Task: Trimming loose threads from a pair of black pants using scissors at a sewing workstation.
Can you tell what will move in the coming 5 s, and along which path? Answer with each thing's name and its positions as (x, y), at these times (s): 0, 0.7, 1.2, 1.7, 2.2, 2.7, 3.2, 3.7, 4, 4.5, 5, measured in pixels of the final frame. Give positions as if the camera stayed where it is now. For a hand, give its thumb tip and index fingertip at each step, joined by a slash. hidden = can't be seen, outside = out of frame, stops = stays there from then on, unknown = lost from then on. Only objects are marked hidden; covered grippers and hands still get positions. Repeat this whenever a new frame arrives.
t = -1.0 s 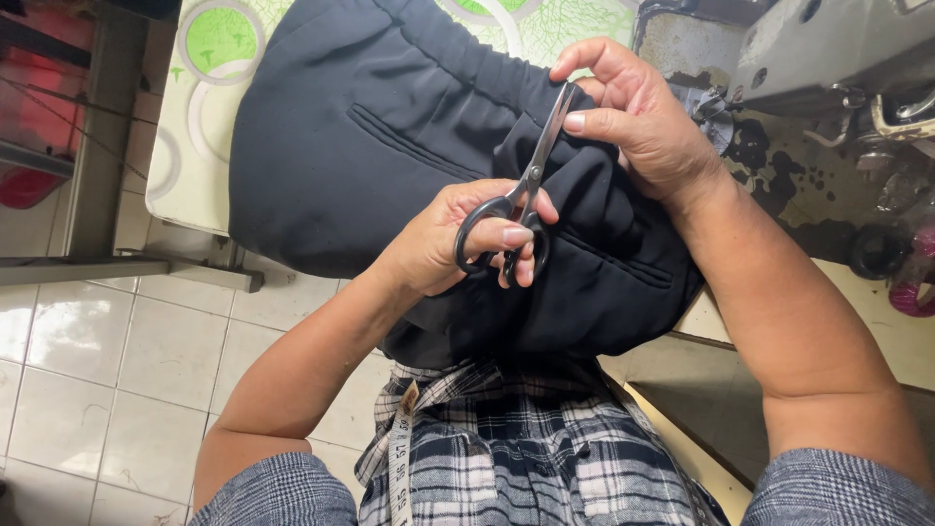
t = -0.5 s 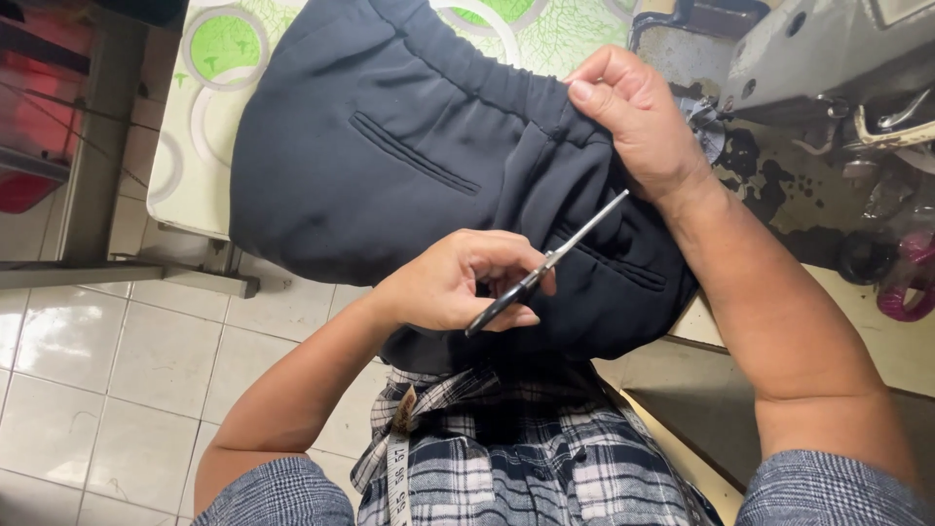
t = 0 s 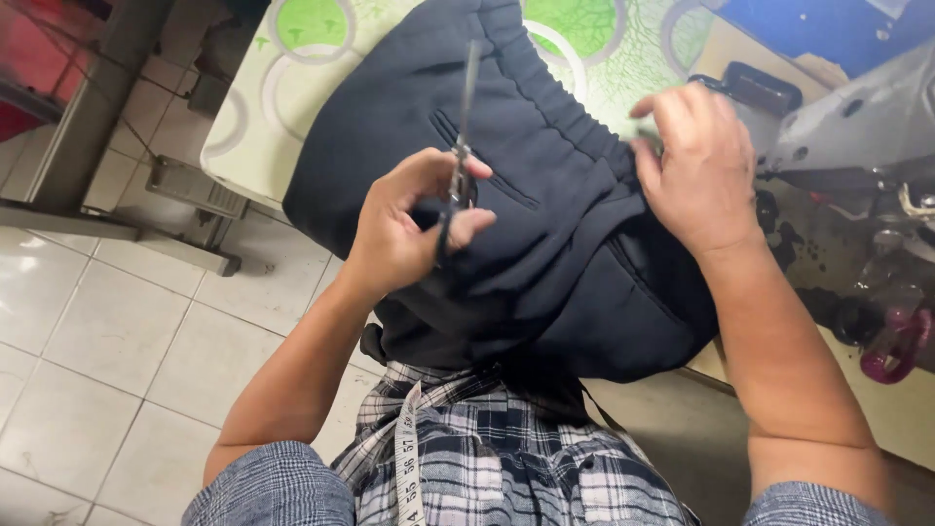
black-handled scissors: (460, 164) (452, 171) (447, 166) (440, 122) (482, 139) (510, 157) (518, 169) (539, 216) (492, 123) (520, 168) (522, 167)
black pants: (504, 219) (493, 223) (496, 227) (530, 243) (539, 246) (542, 252) (539, 254) (557, 271) (554, 265) (561, 266) (563, 265)
left hand: (488, 216)/(483, 182) (475, 227)/(473, 194) (474, 220)/(472, 189) (474, 175)/(469, 135) (502, 194)/(493, 149) (517, 208)/(513, 156) (517, 215)/(519, 171) (493, 253)/(532, 197) (484, 176)/(489, 128) (472, 190)/(477, 172) (477, 172)/(477, 173)
right hand: (642, 139)/(642, 123) (514, 68)/(516, 13) (525, 82)/outside (571, 80)/(573, 80) (582, 86)/(578, 68) (589, 54)/(600, 69) (612, 49)/(619, 63) (577, 133)/(574, 119) (583, 150)/(592, 150) (611, 129)/(613, 144) (604, 146)/(614, 143)

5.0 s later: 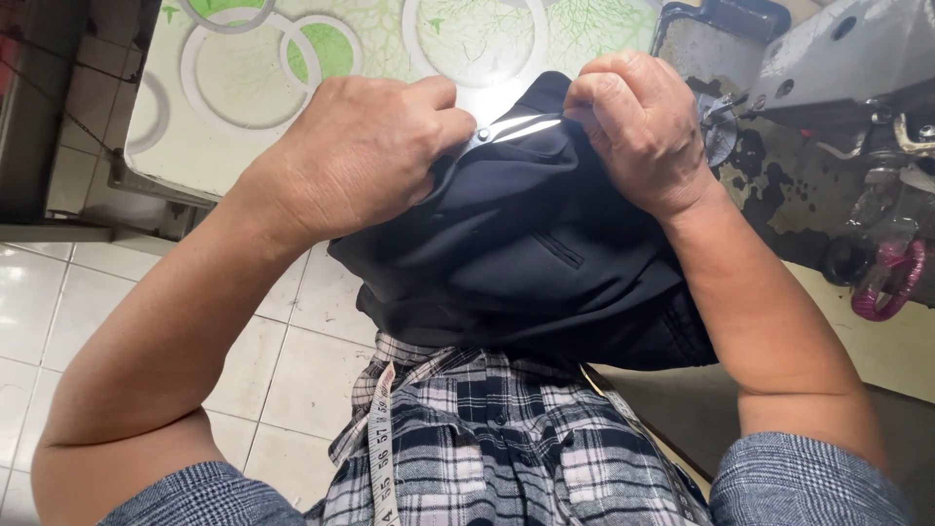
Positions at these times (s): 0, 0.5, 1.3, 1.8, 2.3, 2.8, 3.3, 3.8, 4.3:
black-handled scissors: (481, 136) (485, 140) (482, 161) (417, 98) (455, 139) (447, 141) (429, 150) (438, 118) (450, 112)
black pants: (533, 241) (534, 242) (539, 244) (537, 233) (535, 238) (510, 268) (499, 279) (478, 271) (472, 252)
left hand: (432, 146)/(432, 148) (432, 140)/(443, 151) (423, 153)/(438, 180) (375, 147)/(404, 103) (502, 211)/(482, 161) (524, 182)/(464, 135) (489, 199)/(453, 147) (464, 182)/(456, 138) (470, 176)/(465, 133)
right hand: (566, 105)/(579, 99) (569, 92)/(573, 109) (572, 92)/(577, 98) (630, 36)/(626, 52) (603, 64)/(608, 56) (498, 187)/(522, 97) (571, 118)/(537, 115) (535, 111)/(517, 121) (497, 96)/(511, 98)

